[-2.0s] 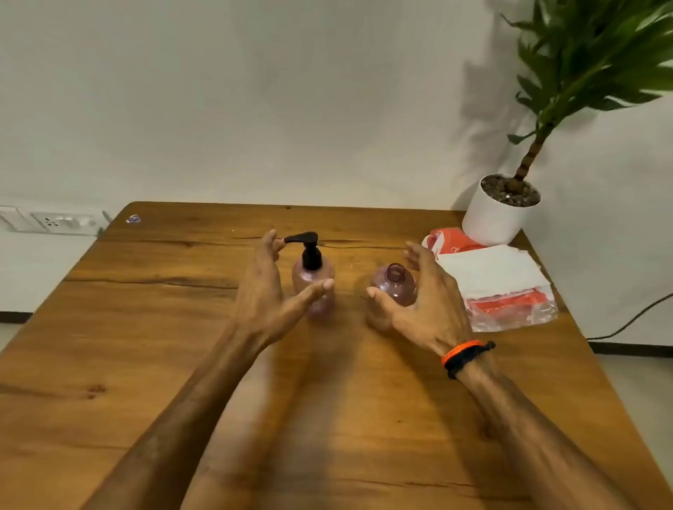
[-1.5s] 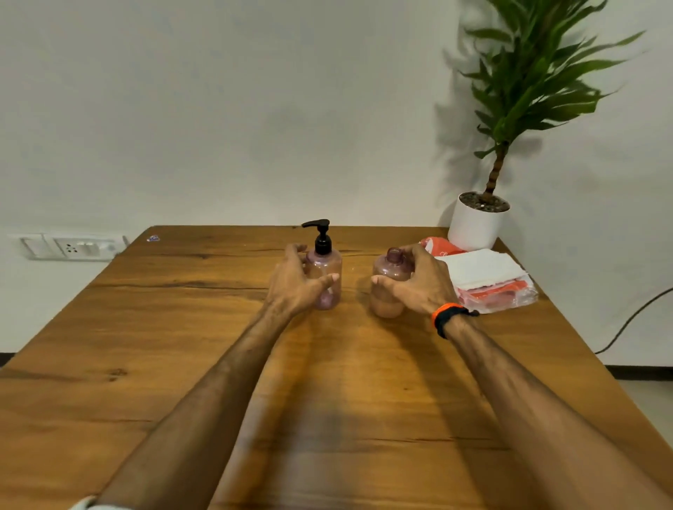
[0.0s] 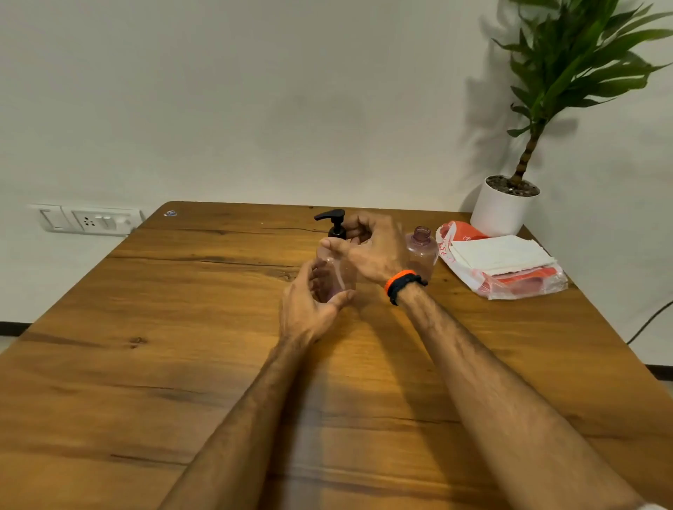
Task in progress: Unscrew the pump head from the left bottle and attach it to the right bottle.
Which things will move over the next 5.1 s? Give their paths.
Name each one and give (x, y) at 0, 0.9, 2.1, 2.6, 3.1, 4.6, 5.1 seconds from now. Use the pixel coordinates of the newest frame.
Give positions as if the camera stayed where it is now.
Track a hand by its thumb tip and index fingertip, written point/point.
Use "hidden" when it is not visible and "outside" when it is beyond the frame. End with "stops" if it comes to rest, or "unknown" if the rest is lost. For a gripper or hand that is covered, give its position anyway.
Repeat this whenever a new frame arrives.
black pump head: (336, 224) (340, 222) (339, 222) (339, 218) (340, 217) (436, 141) (493, 141)
left hand: (357, 293)/(325, 261) (355, 288)/(326, 254) (356, 288)/(327, 253) (356, 287)/(327, 253) (356, 288)/(328, 253) (360, 290)/(326, 251) (447, 271)/(407, 221)
right hand: (320, 238)/(337, 231) (322, 237)/(339, 223) (323, 237)/(338, 219) (326, 231)/(340, 216) (326, 231)/(339, 210) (420, 148)/(430, 140) (476, 145)/(493, 130)

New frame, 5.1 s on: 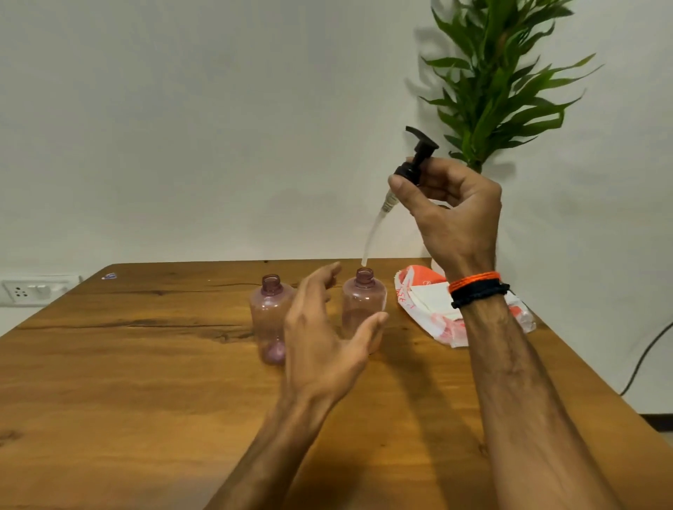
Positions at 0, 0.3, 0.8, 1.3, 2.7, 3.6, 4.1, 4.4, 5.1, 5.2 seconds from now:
black pump head: (411, 168) (409, 178) (364, 243) (365, 254) (365, 258) stops
left hand: (387, 314)/(339, 259) (400, 327)/(338, 281) (391, 329)/(349, 293) (389, 330)/(348, 295) (389, 329)/(347, 293) (388, 331)/(348, 294) stops
right hand: (394, 173)/(409, 158) (396, 186)/(410, 172) (354, 265)/(361, 246) (350, 276)/(367, 260) (350, 284)/(365, 262) (355, 284)/(366, 262) (351, 284)/(365, 264) (364, 286)/(361, 263) (361, 285)/(362, 264) (358, 285)/(363, 265)

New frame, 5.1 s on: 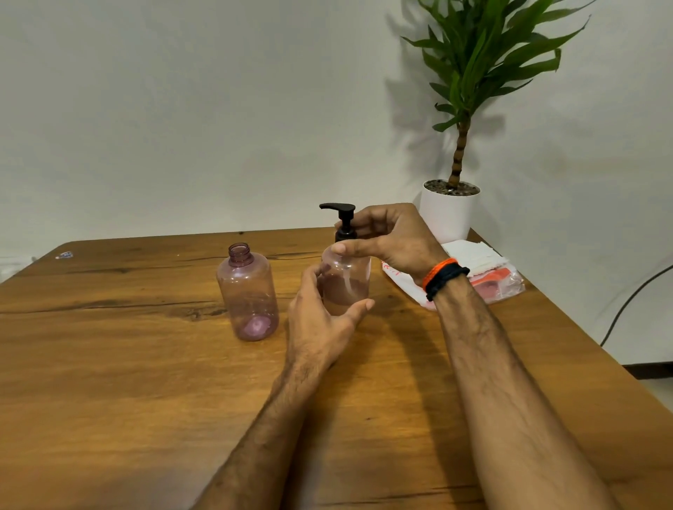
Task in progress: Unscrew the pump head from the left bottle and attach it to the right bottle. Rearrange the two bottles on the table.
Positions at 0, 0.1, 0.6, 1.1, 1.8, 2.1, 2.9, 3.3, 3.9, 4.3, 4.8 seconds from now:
empty translucent purple bottle: (248, 293) (248, 293) (248, 293) (248, 293) (248, 293) (248, 293) (248, 293) (248, 293) (251, 292) (398, 299) (546, 314)
left hand: (374, 301)/(331, 262) (374, 301)/(331, 262) (374, 301)/(331, 262) (374, 297)/(331, 263) (373, 298)/(330, 264) (382, 319)/(328, 262) (345, 329)/(316, 270) (218, 369)/(208, 338) (177, 380)/(167, 343) (323, 359)/(307, 328) (484, 361)/(460, 327)
right hand: (339, 251)/(341, 228) (336, 251)/(342, 229) (341, 250)/(336, 230) (328, 242)/(341, 223) (331, 244)/(344, 226) (341, 251)/(356, 227) (362, 308)/(358, 279) (272, 324)/(294, 292) (215, 312)/(271, 272) (369, 318)/(415, 281) (522, 331)/(570, 301)

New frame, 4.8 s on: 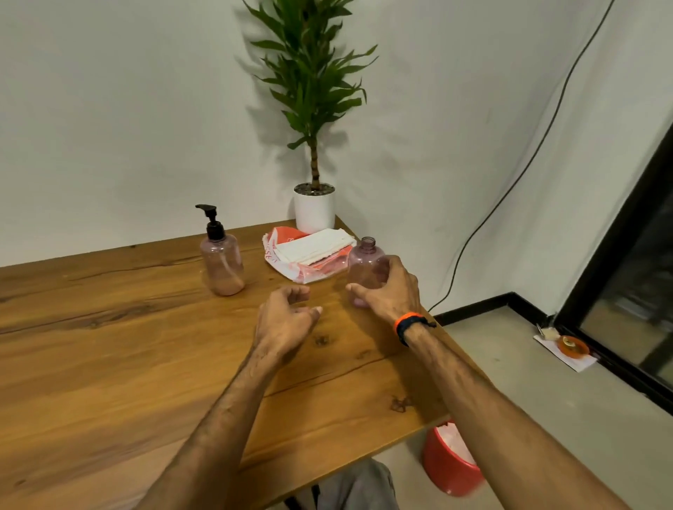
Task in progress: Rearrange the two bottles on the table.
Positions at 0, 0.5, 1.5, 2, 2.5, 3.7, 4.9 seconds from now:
black pump head: (213, 223) (213, 223) (212, 222) (211, 235) (220, 267) (210, 284) (198, 310)
translucent pink bottle with liquid: (223, 264) (223, 264) (220, 258) (218, 274) (233, 316) (250, 321) (244, 337)
left hand: (322, 306)/(309, 289) (300, 309)/(289, 291) (165, 332)/(155, 316) (165, 335)/(154, 319) (119, 363)/(110, 345) (100, 382)/(97, 365) (100, 381)/(97, 365)
right hand: (345, 284)/(376, 261) (350, 263)/(382, 244) (189, 265)/(239, 205) (192, 267)/(223, 202) (203, 303)/(211, 233) (218, 315)/(193, 265) (211, 343)/(180, 278)

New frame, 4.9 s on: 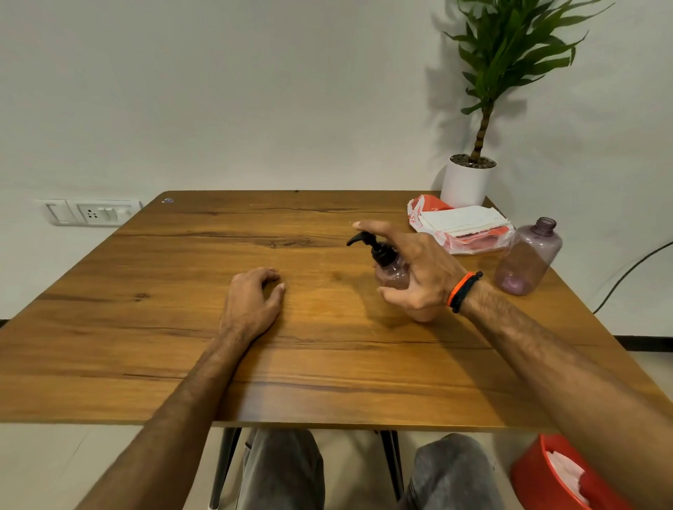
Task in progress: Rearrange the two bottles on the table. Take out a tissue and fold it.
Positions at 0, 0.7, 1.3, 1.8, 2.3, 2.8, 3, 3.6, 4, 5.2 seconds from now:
black pump head: (376, 248) (400, 217) (375, 195) (357, 175) stops
translucent pink bottle with liquid: (403, 284) (392, 263) (374, 237) (356, 215) stops
left hand: (282, 286)/(279, 275) (282, 288)/(280, 276) (281, 287)/(280, 277) (281, 287)/(279, 277) (286, 285)/(283, 273) (418, 232)/(413, 226) (431, 223)/(427, 220) (448, 221)/(417, 218) (438, 217)/(430, 218) (432, 221)/(419, 197)
right hand: (375, 281)/(363, 218) (363, 260)/(408, 202) (357, 247)/(385, 215) (342, 226)/(374, 203) (411, 269)/(429, 286) (435, 281)/(453, 296) (438, 279)/(458, 294) (434, 273)/(453, 290) stops

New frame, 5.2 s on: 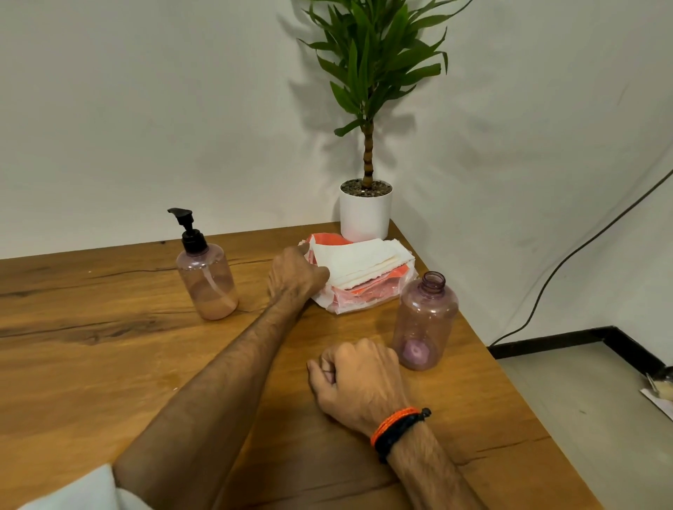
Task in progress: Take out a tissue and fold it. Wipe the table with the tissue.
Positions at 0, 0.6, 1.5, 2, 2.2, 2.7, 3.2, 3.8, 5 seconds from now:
white tissue: (357, 261) (361, 261) (367, 262) (338, 251) (332, 268) (226, 326) (171, 389) (136, 393) (135, 374)
left hand: (321, 269)/(305, 239) (317, 256)/(308, 237) (332, 253)/(324, 254) (289, 227)/(286, 227) (282, 245)/(287, 238) (202, 312)/(184, 307) (132, 419)/(126, 385) (106, 387)/(111, 382) (44, 442)/(55, 407)
right hand: (304, 359)/(333, 378) (305, 358)/(334, 376) (304, 358)/(333, 377) (307, 359)/(335, 376) (307, 360)/(337, 378) (268, 371)/(288, 391) (178, 358)/(198, 351) (134, 381)/(157, 361) (164, 372)/(149, 356)

